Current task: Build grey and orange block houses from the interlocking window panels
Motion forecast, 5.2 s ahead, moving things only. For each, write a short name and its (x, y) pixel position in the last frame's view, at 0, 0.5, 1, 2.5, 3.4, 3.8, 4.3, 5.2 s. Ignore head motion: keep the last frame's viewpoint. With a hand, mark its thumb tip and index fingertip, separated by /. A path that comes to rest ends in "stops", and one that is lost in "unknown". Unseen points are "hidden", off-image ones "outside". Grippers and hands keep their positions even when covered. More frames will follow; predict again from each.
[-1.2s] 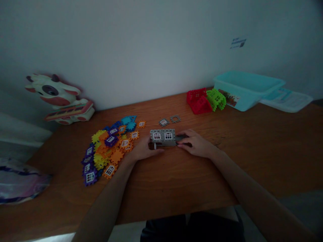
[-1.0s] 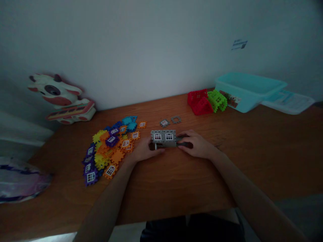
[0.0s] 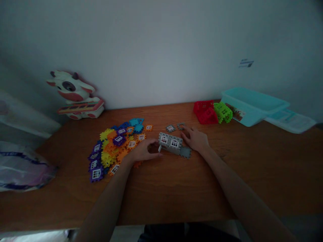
grey block house: (173, 144) (172, 144) (172, 144) (172, 140) (172, 138) (169, 134) (170, 131) (169, 133)
grey open frame panel: (182, 126) (183, 134) (184, 136) (194, 132) (196, 130) (196, 130) (169, 142) (171, 144)
left hand: (162, 156)/(162, 145) (161, 153)/(160, 145) (162, 151)/(162, 147) (159, 143)/(158, 132) (182, 164)/(186, 156) (173, 150)/(170, 150) (166, 147)/(170, 150) (168, 147)/(168, 146)
right hand: (182, 133)/(182, 127) (185, 135)/(187, 136) (186, 135)/(188, 137) (192, 135)/(191, 127) (198, 128)/(198, 125) (198, 127)/(199, 127) (171, 149)/(169, 147) (175, 145)/(174, 144)

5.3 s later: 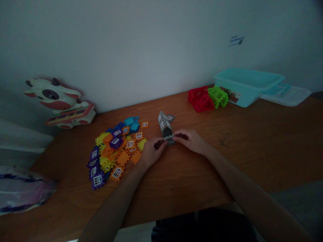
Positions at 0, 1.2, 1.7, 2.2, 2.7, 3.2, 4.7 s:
grey window panel: (171, 118) (171, 118) (176, 122) (181, 124) (183, 121) (167, 135) (168, 145)
left hand: (167, 142)/(166, 140) (166, 144)/(165, 144) (165, 144)/(166, 143) (172, 149)/(169, 146) (169, 146)/(169, 144) (162, 140)/(165, 137) (170, 148)/(169, 147)
right hand: (173, 138)/(172, 137) (173, 141)/(173, 142) (175, 124)/(171, 118) (178, 126)/(182, 120) (188, 121)/(189, 118) (175, 136)/(179, 128) (175, 145)/(175, 143)

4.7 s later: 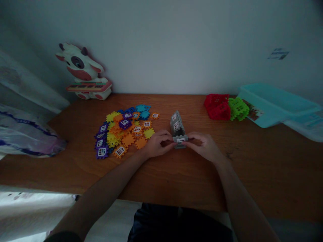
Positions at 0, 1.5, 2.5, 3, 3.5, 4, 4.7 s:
grey block house: (178, 129) (180, 127) (181, 128) (180, 124) (179, 126) (186, 120) (201, 104)
left hand: (176, 144)/(175, 143) (178, 147)/(179, 146) (177, 145)/(177, 141) (176, 142)/(168, 122) (177, 142)/(165, 120) (154, 123)/(157, 118) (167, 127)/(170, 131)
right hand: (182, 143)/(183, 141) (182, 146)/(182, 145) (181, 150)/(181, 145) (195, 126)/(194, 129) (190, 126)/(188, 120) (193, 126)/(196, 129) (199, 113)/(201, 119)

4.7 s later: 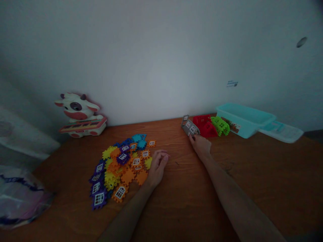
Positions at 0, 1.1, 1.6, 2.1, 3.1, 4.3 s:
left hand: (165, 155)/(169, 158) (174, 160)/(174, 164) (181, 175)/(181, 173) (177, 176)/(179, 171) stops
right hand: (190, 135)/(193, 139) (190, 132)/(195, 137) (187, 156)/(185, 155) (184, 160)/(181, 160) stops

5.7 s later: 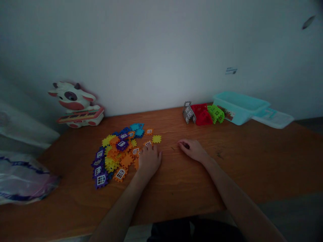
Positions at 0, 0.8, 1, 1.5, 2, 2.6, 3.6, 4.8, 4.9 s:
yellow solid panel: (157, 139) (173, 134) (173, 134) (172, 134) (155, 147) (145, 141) stops
orange window panel: (148, 143) (173, 147) (173, 145) (180, 153) (179, 152) (179, 151) (173, 151) (175, 148) (177, 147)
orange window panel: hidden hidden hidden (174, 165) (173, 160) (163, 149) (163, 149) (163, 149) (166, 145)
orange solid panel: (137, 163) (137, 163) (137, 163) (137, 163) (137, 163) hidden (162, 160) (174, 163) (178, 165)
orange solid panel: (127, 161) (127, 161) (127, 161) (127, 161) (127, 161) (127, 161) (127, 161) (141, 153) (145, 155)
left hand: (160, 151)/(155, 150) (178, 168)/(184, 165) (179, 167)/(181, 158) (179, 169)/(183, 159) (178, 163)/(177, 152) (162, 149)/(152, 146) (169, 161)/(152, 144) (164, 158)/(155, 149) (170, 161)/(167, 151)
right hand: (180, 144)/(177, 145) (178, 147)/(175, 140) (179, 144)/(176, 143) (179, 136)/(180, 132) (180, 139)/(178, 140) (173, 158)/(171, 149) (175, 148)/(174, 146) (174, 150)/(171, 144) (175, 149)/(173, 144)

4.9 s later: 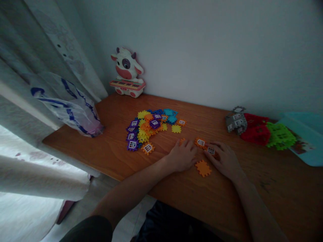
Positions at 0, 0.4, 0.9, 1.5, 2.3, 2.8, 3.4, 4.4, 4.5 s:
orange solid panel: (203, 168) (210, 176) stops
orange solid panel: (174, 143) (194, 160) stops
orange solid panel: (183, 141) (190, 147) (190, 147) (190, 147) (190, 147) (190, 147) (190, 147) (195, 153) (195, 153)
orange small-window panel: (182, 122) (182, 122) (182, 122) (182, 122) (182, 122) (182, 122) (182, 122) (194, 137) (193, 138)
purple window panel: (155, 124) (155, 124) (158, 121) (161, 117) (162, 116) (169, 115) (176, 123) stops
left hand: (198, 160)/(196, 149) (188, 144)/(182, 131) (162, 127)/(159, 126) (161, 127)/(158, 124) (169, 125)/(167, 127) (168, 118)/(163, 113) (166, 117)/(166, 117) (197, 146)/(201, 145) (192, 148)/(196, 144)

